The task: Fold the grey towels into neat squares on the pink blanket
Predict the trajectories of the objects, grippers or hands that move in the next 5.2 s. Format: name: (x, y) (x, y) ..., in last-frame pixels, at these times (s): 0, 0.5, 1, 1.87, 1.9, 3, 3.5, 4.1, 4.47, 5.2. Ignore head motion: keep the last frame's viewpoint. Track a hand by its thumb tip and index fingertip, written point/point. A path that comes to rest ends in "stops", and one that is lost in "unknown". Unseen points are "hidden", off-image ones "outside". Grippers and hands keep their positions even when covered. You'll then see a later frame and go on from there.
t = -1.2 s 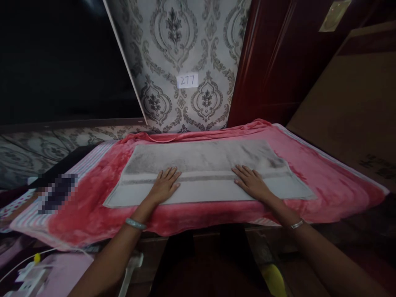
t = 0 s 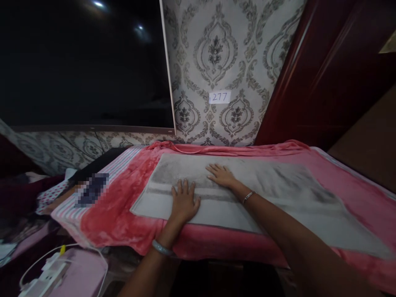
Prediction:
left hand: (198, 198)/(194, 183) (199, 199)/(194, 184) (179, 196)/(172, 183) (177, 197)/(171, 184) (177, 197)/(171, 184) (246, 176)/(248, 169) (244, 168)/(243, 159) (265, 184)/(270, 180) (262, 170)/(262, 162) (278, 165)/(279, 160)
right hand: (207, 177)/(206, 169) (215, 168)/(216, 161) (177, 181)/(173, 174) (180, 161)/(181, 154) (181, 162)/(182, 155) (238, 212)/(230, 195) (238, 212)/(230, 193) (269, 212)/(260, 199) (266, 216)/(258, 199) (302, 207)/(294, 199)

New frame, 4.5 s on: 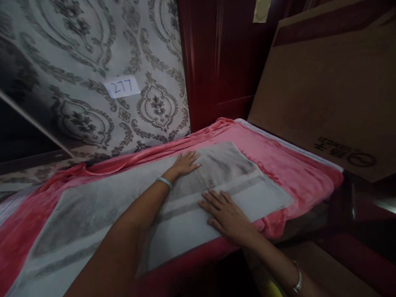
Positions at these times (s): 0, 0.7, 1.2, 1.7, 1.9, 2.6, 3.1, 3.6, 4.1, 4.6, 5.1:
grey towel: (166, 202) (166, 202) (166, 202) (174, 190) (176, 186) (170, 198) stops
left hand: (199, 165)/(199, 155) (210, 155)/(211, 148) (220, 144)/(220, 142) unknown
right hand: (207, 221)/(197, 204) (232, 197)/(225, 189) (249, 184)/(244, 182) (243, 187)/(241, 174) (244, 188)/(241, 175) (244, 188)/(240, 175) (244, 187)/(240, 175) (244, 188)/(240, 174) (244, 187)/(240, 175) (229, 190)/(225, 178) (225, 194)/(222, 177)

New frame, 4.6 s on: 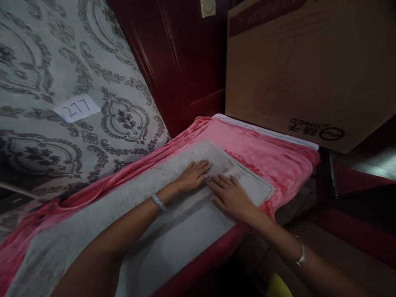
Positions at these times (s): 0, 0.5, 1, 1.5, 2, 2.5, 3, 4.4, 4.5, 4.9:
left hand: (208, 176)/(212, 165) (194, 156)/(195, 149) (196, 166)/(197, 157) (175, 182)/(178, 170) (172, 172)/(172, 162) (164, 212)/(174, 196) (152, 185)/(155, 175) (127, 200)/(130, 187) (129, 200)/(130, 188) (113, 246)/(118, 222)
right hand: (213, 197)/(208, 184) (210, 201)/(205, 184) (211, 200)/(207, 185) (186, 231)/(173, 216) (187, 229)/(175, 214) (169, 248)/(158, 233) (170, 253)/(150, 241) (145, 286)/(121, 278) (146, 284)/(122, 278) (129, 291)/(116, 279)

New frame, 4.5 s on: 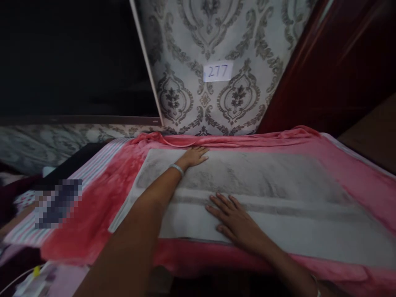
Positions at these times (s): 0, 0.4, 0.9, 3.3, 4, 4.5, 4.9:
grey towel: (238, 191) (238, 191) (238, 191) (270, 197) (279, 197) stops
left hand: (208, 158)/(209, 149) (197, 183)/(200, 169) (170, 161)/(172, 154) (192, 170)/(193, 162) (207, 185)/(211, 173) (211, 187)/(214, 174) (214, 192)/(215, 176)
right hand: (218, 225)/(206, 208) (208, 220)/(198, 205) (201, 219)/(190, 203) unknown

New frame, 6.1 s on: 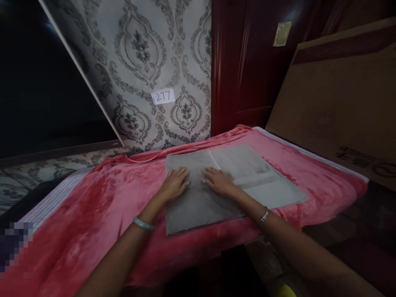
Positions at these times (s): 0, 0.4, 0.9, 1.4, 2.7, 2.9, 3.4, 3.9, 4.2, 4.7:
left hand: (187, 182)/(189, 172) (188, 167)/(183, 161) (190, 169)/(185, 161) (190, 169)/(186, 161) (203, 158)/(207, 155) (203, 159)/(207, 155) (187, 161)/(191, 159) (186, 164)/(191, 160) (186, 164)/(191, 160) (184, 170)/(187, 164)
right hand: (204, 181)/(201, 172) (197, 161)/(196, 152) (198, 162)/(200, 156) (199, 162)/(201, 156) (206, 201)/(196, 187) (220, 231)/(203, 211) (183, 186)/(175, 176) (192, 239)/(176, 222) (186, 236)/(170, 217) (169, 224)/(160, 208)

